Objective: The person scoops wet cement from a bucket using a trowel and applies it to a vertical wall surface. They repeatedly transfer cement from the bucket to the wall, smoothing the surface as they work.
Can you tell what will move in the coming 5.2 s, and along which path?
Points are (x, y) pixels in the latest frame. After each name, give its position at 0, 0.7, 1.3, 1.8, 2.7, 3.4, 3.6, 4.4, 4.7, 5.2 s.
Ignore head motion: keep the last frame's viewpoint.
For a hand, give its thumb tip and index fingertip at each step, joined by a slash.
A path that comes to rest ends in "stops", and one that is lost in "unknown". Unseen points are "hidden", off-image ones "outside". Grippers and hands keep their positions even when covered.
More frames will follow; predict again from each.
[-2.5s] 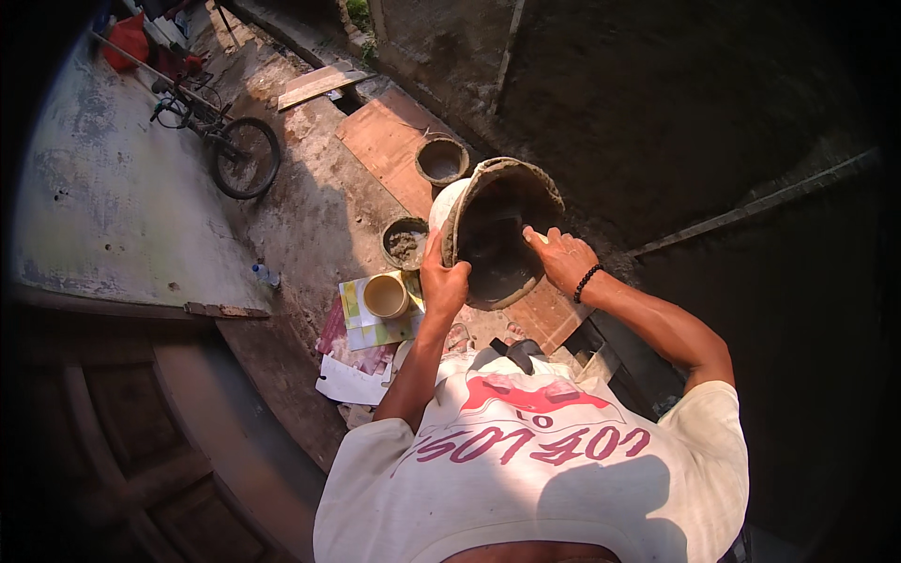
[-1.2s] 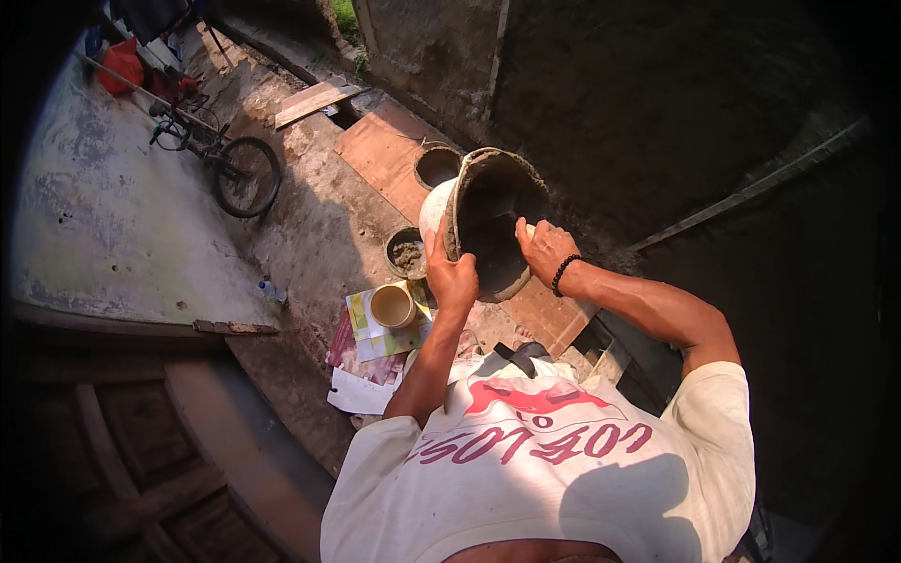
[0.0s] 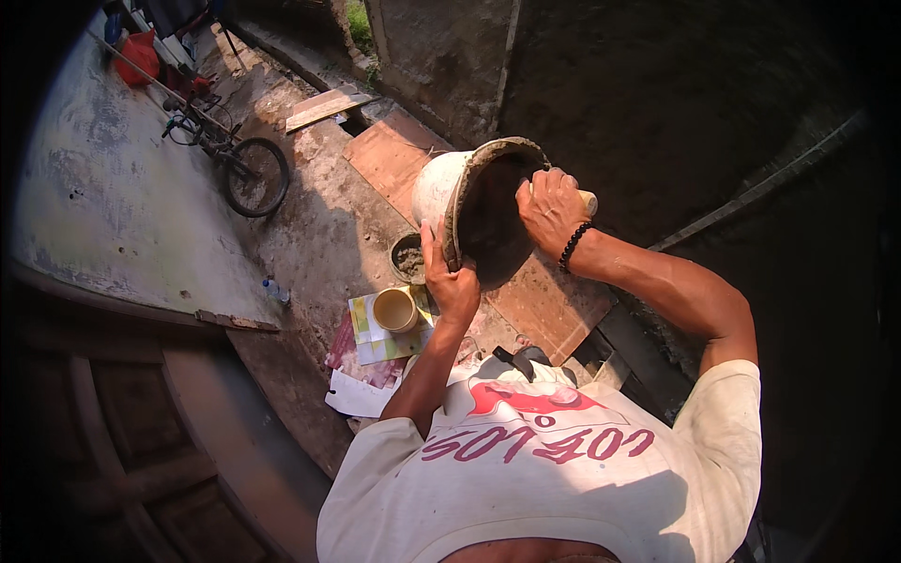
white cement-crusted bucket: (481, 211) (486, 213) (447, 215) (439, 234) (489, 258) (534, 209) (544, 206) (534, 203) (523, 211) (501, 205)
wooden-handled trowel: (535, 200) (514, 243) (476, 224) (523, 111) (701, 47) (551, 224) (540, 219) (553, 228) (552, 202) (532, 236)
left hand: (468, 258)/(443, 216) (459, 261)/(461, 206) (419, 258)/(396, 227) (419, 270)/(395, 247) (475, 288)/(446, 273) (511, 252)/(484, 223) (515, 248)/(503, 214) (492, 235)/(486, 198) (488, 242)/(475, 208) (482, 242)/(472, 194)
right hand: (536, 210)/(535, 192) (523, 255)/(520, 242) (507, 246)/(508, 232) (576, 146)/(578, 112) (711, 72)/(718, 82) (562, 247)/(552, 239) (537, 254)/(543, 245) (589, 239)/(565, 224) (595, 222)/(570, 208) (563, 255)/(546, 238)

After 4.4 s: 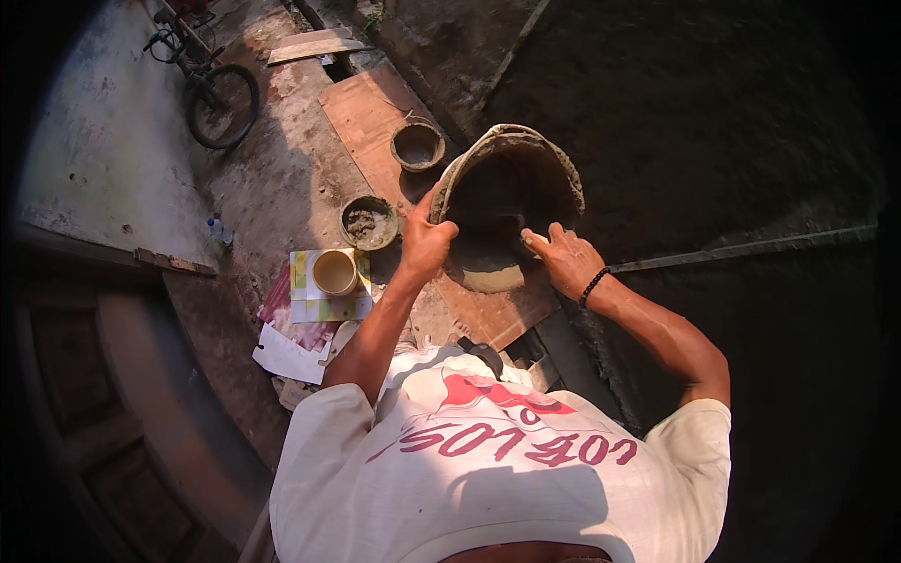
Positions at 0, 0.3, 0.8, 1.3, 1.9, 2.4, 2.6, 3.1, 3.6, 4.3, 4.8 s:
white cement-crusted bucket: (505, 205) (492, 210) (471, 199) (455, 185) (446, 186) (369, 199) (364, 227) (385, 237) (388, 258) (474, 257) (354, 300)
wooden-handled trowel: (518, 234) (524, 207) (492, 235) (530, 189) (481, 242) (510, 158) (567, 90) (757, 68) (574, 304) (581, 349) (562, 371)
left hand: (451, 228)/(454, 186) (446, 235)/(441, 194) (440, 234)/(441, 181) (412, 223)/(404, 169) (400, 224)/(398, 170) (339, 237)/(314, 205) (339, 259)/(313, 228) (358, 271)/(330, 246) (363, 292)/(362, 284) (440, 284)/(430, 276) (339, 312)/(339, 314)
right hand: (552, 255)/(531, 233) (564, 240)/(541, 219) (520, 263)/(507, 241) (561, 240)/(546, 208) (489, 268)/(487, 260) (566, 219)/(568, 190) (637, 158)/(640, 125) (750, 84)/(748, 94) (576, 321)/(582, 328) (574, 367)/(571, 373) (508, 431)/(512, 436)

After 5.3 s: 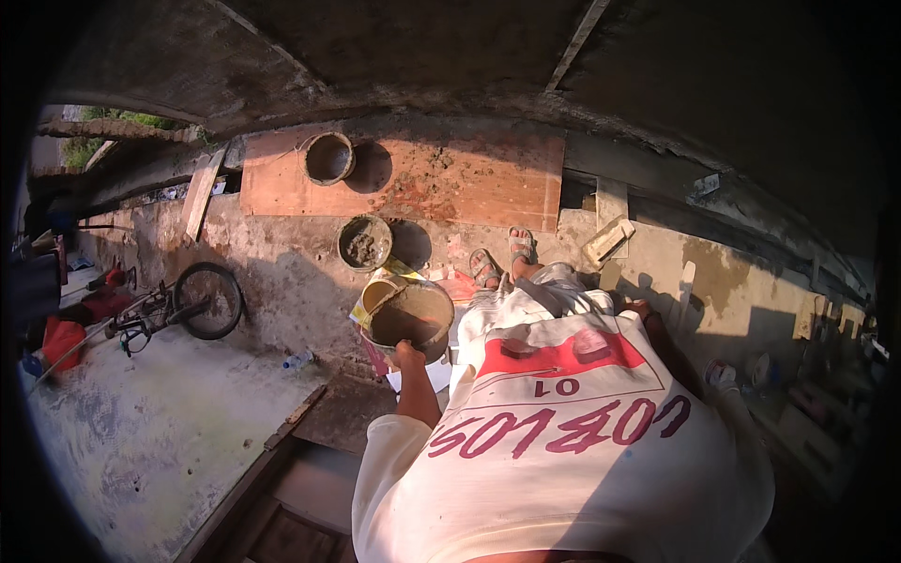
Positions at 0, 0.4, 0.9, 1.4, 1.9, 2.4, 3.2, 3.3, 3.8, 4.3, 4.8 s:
white cement-crusted bucket: (411, 322) (392, 275) (409, 319) (417, 304) (440, 338) (386, 280) (326, 153) stops
wooden-handled trowel: (612, 233) (611, 260) (614, 231) (617, 201) (609, 209) (590, 174) (574, 211) (580, 211) (546, 162) (561, 169) (514, 169)
left hand: (408, 343)/(405, 349) (390, 302)/(390, 301) (408, 339)/(406, 347) (418, 326)/(417, 333) (444, 357)/(443, 364) (383, 297)/(380, 305) (322, 180)/(331, 203) (345, 194)/(351, 207) (405, 296)/(405, 306) (475, 340)/(474, 348) (417, 333)/(417, 337)
right hand: (618, 317)/(625, 310) (613, 270)/(617, 283) (612, 309)/(625, 311) (624, 221)/(630, 228) (620, 219)/(635, 218) (599, 191)/(607, 197) (586, 230)/(604, 238) (590, 237)/(612, 244) (562, 177)/(579, 179) (576, 179)/(590, 178) (533, 173)/(543, 167)

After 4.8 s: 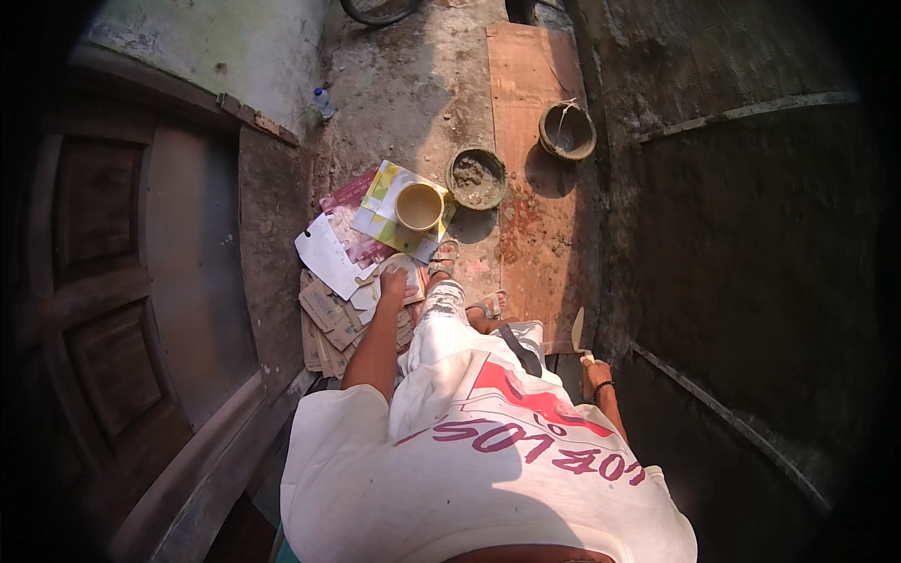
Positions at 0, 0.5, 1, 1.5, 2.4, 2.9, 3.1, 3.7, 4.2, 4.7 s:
wooden-handled trowel: (580, 342) (528, 242) (495, 179) (486, 181) (482, 180) (484, 187) (483, 178) (483, 180) (486, 180) (492, 190)
left hand: (404, 268)/(393, 263) (441, 235)/(430, 226) (489, 218)/(485, 202) (488, 220)/(490, 201) (411, 229)/(407, 214) (415, 238)/(417, 223) (413, 240)/(416, 225) (405, 229)/(405, 215) (419, 224)/(418, 212) (408, 208)/(403, 196)
right hand: (581, 361)/(585, 367) (532, 272)/(536, 262) (502, 188)/(506, 183) (500, 200)/(499, 194) (491, 195)/(493, 191) (501, 199)/(502, 199) (499, 188)/(499, 188) (497, 193)/(497, 191) (495, 195)/(497, 188) (456, 204)/(452, 196)

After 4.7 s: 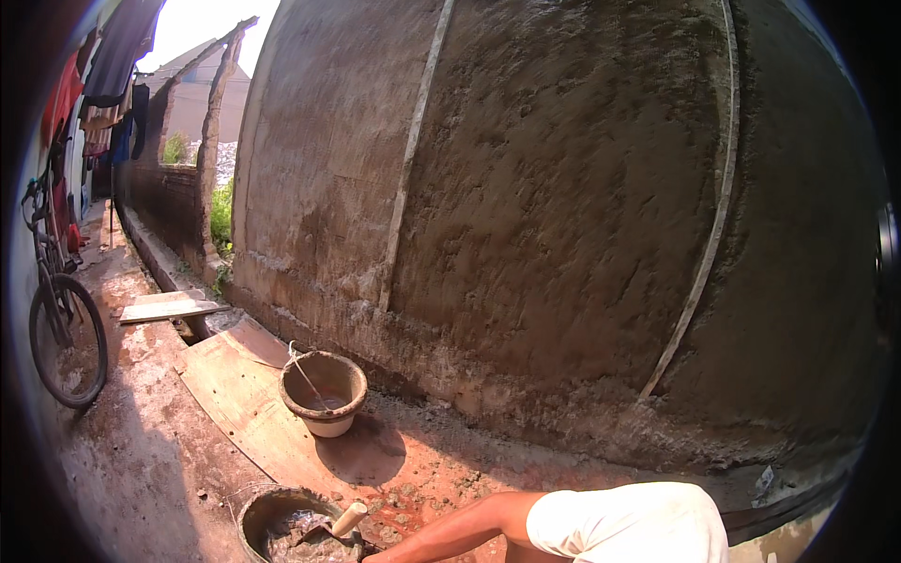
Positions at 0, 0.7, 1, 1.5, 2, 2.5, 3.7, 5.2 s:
left hand: outside outside outside outside outside outside/(222, 559) outside/(217, 551) outside

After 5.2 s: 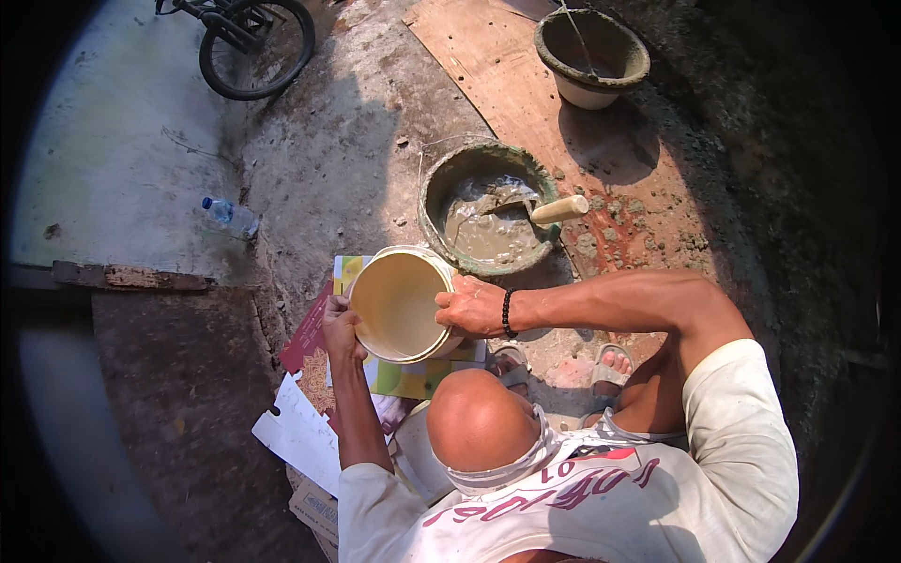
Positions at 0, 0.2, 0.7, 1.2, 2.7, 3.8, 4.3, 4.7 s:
wooden-handled trowel: (532, 210) (532, 210) (507, 209) (488, 208) (490, 171) (510, 172) (486, 143) (505, 181)
green mortar bucket: (490, 208) (490, 208) (490, 208) (490, 208) (492, 203) (505, 197) (505, 199) (512, 196)
left hand: (359, 316)/(347, 300) (365, 329)/(351, 312) (412, 263)/(407, 235) (482, 274)/(440, 246) (449, 212)/(433, 202) (461, 182)/(458, 169) (457, 210)/(452, 205) (456, 185)/(448, 175)
right hand: (456, 330)/(455, 322) (465, 335)/(448, 330) (516, 217)/(517, 195) (479, 216)/(488, 205) (480, 171)/(490, 163) (511, 168)/(522, 157) (476, 140)/(484, 132) (507, 183)/(516, 172)

